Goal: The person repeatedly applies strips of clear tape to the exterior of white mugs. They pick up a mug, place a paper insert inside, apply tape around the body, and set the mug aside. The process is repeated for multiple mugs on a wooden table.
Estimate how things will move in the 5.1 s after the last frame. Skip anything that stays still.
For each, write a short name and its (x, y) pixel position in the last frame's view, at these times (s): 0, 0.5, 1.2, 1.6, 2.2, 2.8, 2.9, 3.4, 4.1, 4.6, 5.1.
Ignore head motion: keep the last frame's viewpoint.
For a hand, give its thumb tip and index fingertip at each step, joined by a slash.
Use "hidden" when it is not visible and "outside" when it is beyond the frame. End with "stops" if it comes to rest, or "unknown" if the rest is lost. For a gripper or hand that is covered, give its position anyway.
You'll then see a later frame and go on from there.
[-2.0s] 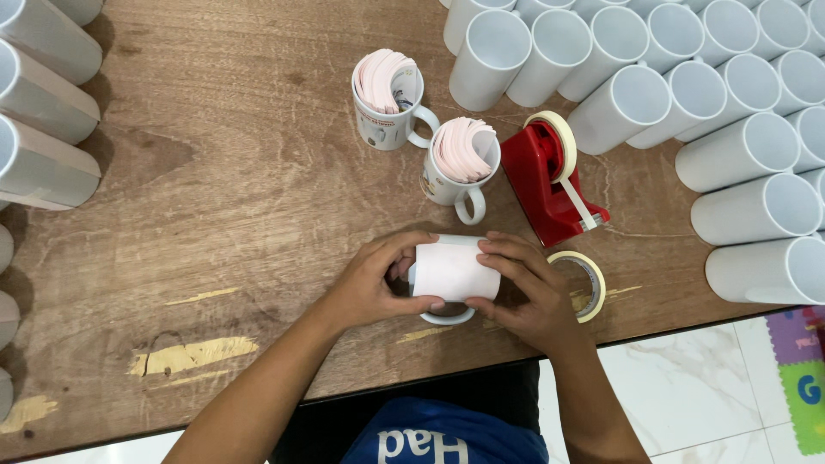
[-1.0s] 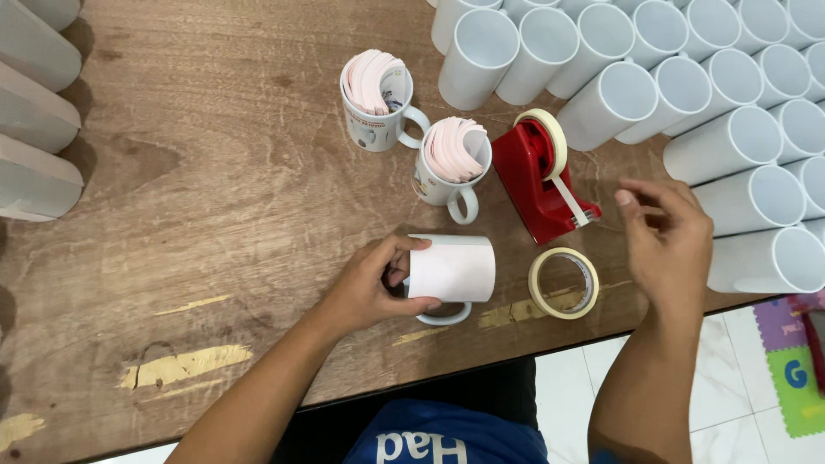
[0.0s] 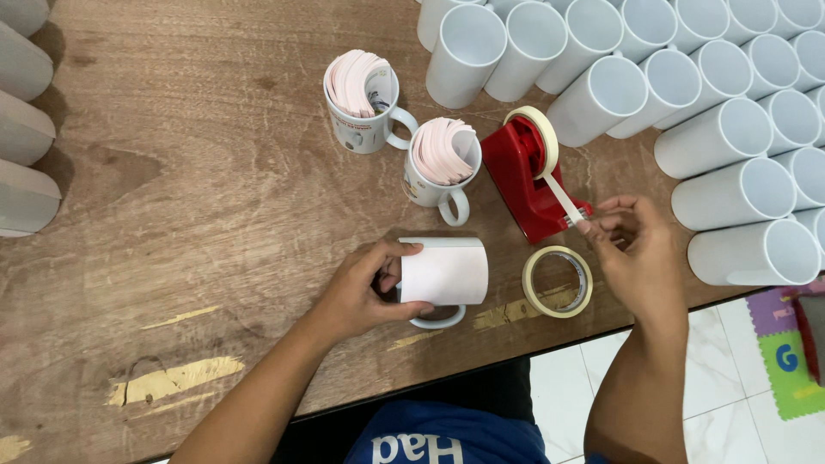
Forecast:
short strip of tape: hidden (580, 226) (508, 237) (459, 244) (438, 243) (433, 246) hidden hidden hidden hidden hidden
right hand: (582, 223)/(599, 208) (583, 227)/(607, 219) (540, 252)/(545, 246) (473, 243)/(474, 239) (452, 236)/(453, 231) (443, 245)/(445, 240) (442, 246)/(446, 238) (435, 244)/(435, 228) (459, 228)/(440, 233) (460, 244)/(439, 240) (450, 264)/(436, 257)

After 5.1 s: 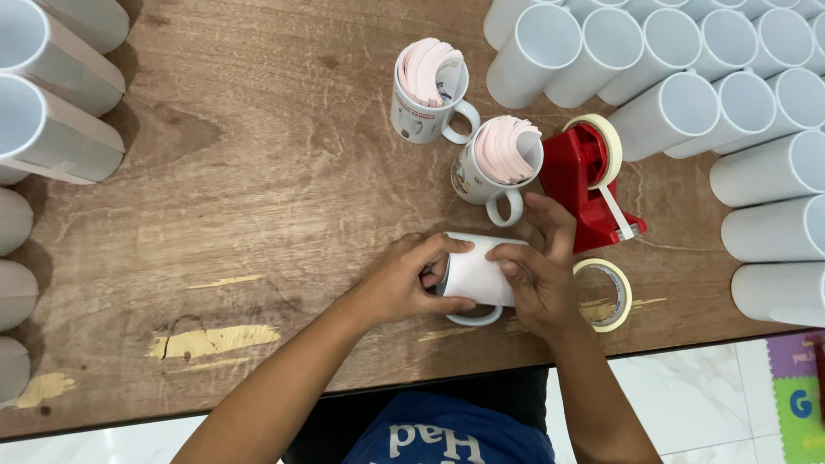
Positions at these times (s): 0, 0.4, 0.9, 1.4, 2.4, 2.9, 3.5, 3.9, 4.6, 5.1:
short strip of tape: hidden hidden hidden hidden hidden hidden (625, 247) (564, 312) (492, 304) (496, 297)
left hand: (469, 308)/(469, 253) (469, 307)/(469, 252) (469, 307)/(468, 253) (470, 308)/(468, 253) (470, 305)/(473, 250) (467, 306)/(470, 251) (468, 307)/(470, 252) (470, 306)/(463, 248) (482, 300)/(466, 235) (491, 299)/(477, 235)
right hand: (506, 263)/(489, 254) (497, 265)/(491, 262) (494, 266)/(489, 261) (492, 268)/(494, 257) (624, 219)/(625, 214) (642, 230)/(644, 226) (631, 260)/(660, 248) (565, 315)/(567, 307) (498, 311)/(543, 325) (499, 297)/(540, 312)

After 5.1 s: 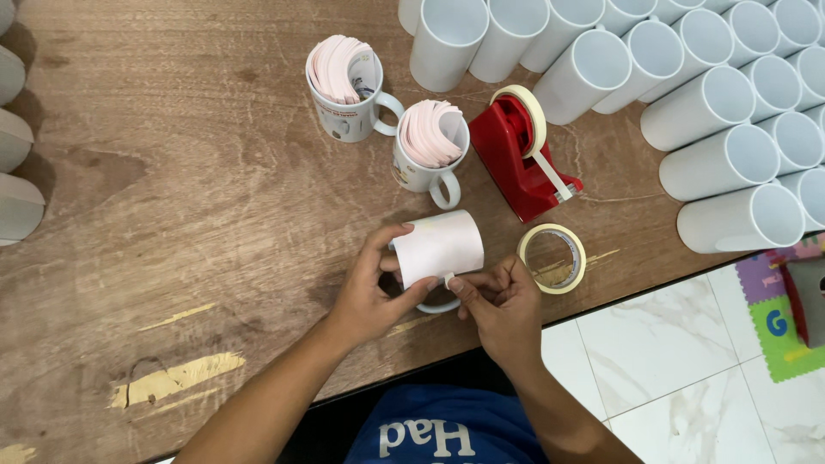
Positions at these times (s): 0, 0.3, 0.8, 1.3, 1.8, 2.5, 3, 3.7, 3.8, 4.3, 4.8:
white mug wrapped in paper: (438, 250) (439, 250) (439, 249) (440, 248) (440, 249) (448, 255) (432, 295) (191, 307) (130, 320) outside outside
left hand: (440, 281)/(415, 222) (442, 286)/(418, 229) (436, 288)/(416, 238) (437, 284)/(412, 238) (434, 286)/(411, 245) (427, 283)/(409, 267) (421, 326)/(412, 345) (175, 332)/(145, 352) (118, 342)/(79, 362) outside outside
right hand: (451, 279)/(493, 286) (449, 278)/(492, 285) (451, 277)/(495, 281) (450, 275)/(491, 251) (446, 276)/(499, 246) (453, 288)/(506, 242) (469, 320)/(453, 277) (235, 321)/(233, 323) (178, 333)/(176, 338) outside outside

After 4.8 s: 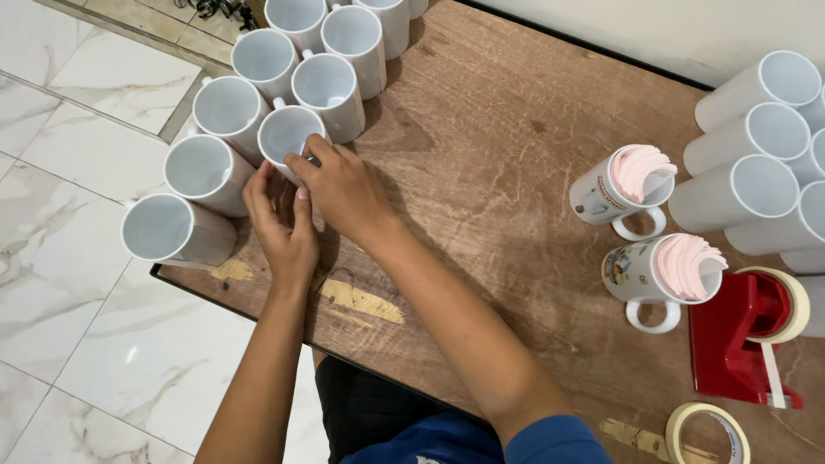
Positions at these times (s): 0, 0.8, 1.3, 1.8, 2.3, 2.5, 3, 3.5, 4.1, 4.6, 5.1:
white mug wrapped in paper: (295, 144) (310, 154) stops
plain white mug: outside outside outside outside outside (695, 455) (601, 370) (627, 363) (627, 356) stops
pale pink paper sheet: hidden hidden hidden hidden hidden hidden hidden hidden hidden (751, 270) (764, 334)
left hand: (300, 189)/(264, 161) (499, 233)/(490, 227) (736, 445)/(722, 440) (744, 454)/(744, 436) (711, 439)/(725, 387) (701, 450)/(749, 397) (606, 339)/(586, 345) (634, 394)/(643, 357) (627, 381)/(627, 346) (628, 383)/(627, 343) (616, 380)/(622, 344)
right hand: (301, 174)/(289, 159) (531, 276)/(527, 255) outside outside outside outside/(735, 433) (601, 442)/(667, 378) (641, 410)/(677, 365) (723, 297)/(728, 268) (740, 286)/(772, 267) (824, 342)/outside

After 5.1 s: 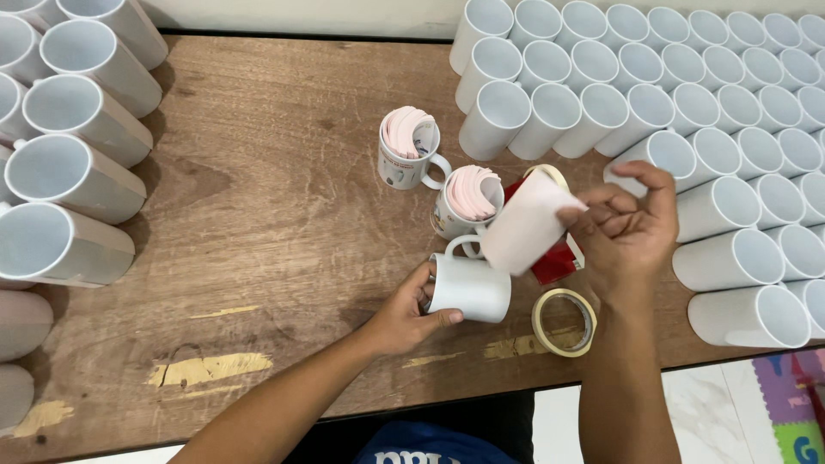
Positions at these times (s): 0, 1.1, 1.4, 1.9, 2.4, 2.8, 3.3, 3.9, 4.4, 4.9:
plain white mug: (470, 286) (481, 309) stops
pale pink paper sheet: (528, 223) (479, 319) (480, 318) stops
left hand: (461, 315)/(456, 282) (466, 338)/(464, 304) (468, 339)/(447, 314) (468, 342)/(470, 286) (464, 340)/(469, 288) (463, 341)/(466, 289) stops
right hand: (562, 209)/(617, 178) (484, 347)/(489, 312) (484, 345)/(492, 309) (482, 349)/(491, 310) (484, 349)/(492, 309) (483, 350)/(492, 308) (483, 350)/(492, 310) (484, 350)/(491, 310) (484, 349)/(492, 309) (591, 260)/(601, 244)

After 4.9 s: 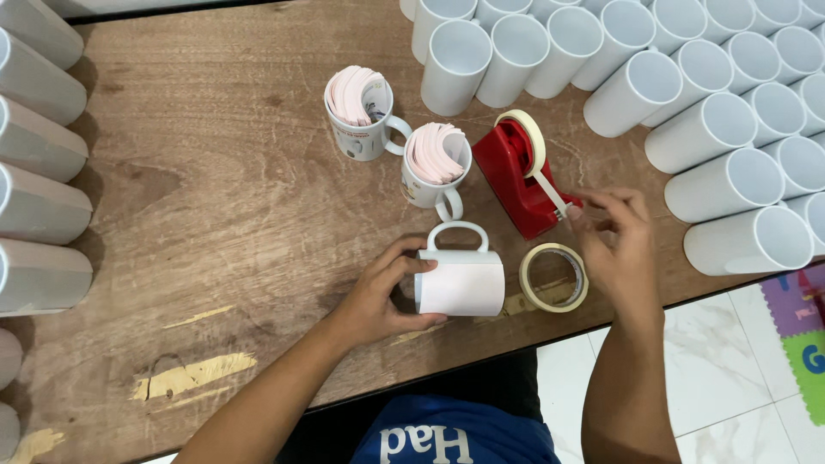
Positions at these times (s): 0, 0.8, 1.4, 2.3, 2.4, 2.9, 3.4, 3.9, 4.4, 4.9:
short strip of tape: hidden hidden (570, 222) (487, 270) (483, 266) (456, 270) hidden hidden hidden hidden
left hand: (443, 315)/(434, 264) (442, 318)/(433, 266) (441, 316)/(435, 266) (442, 323)/(439, 274) (441, 323)/(438, 274) (443, 325)/(437, 278) (443, 325)/(441, 283) (442, 323)/(441, 277) (442, 320)/(438, 272) (443, 319)/(438, 270)
right hand: (568, 208)/(578, 189) (568, 204)/(568, 197) (568, 224)/(597, 212) (495, 269)/(498, 269) (495, 266)/(495, 267) (459, 273)/(460, 270) (457, 271)/(476, 263) (450, 275)/(466, 260) (484, 289)/(500, 223) (558, 202)/(559, 200)

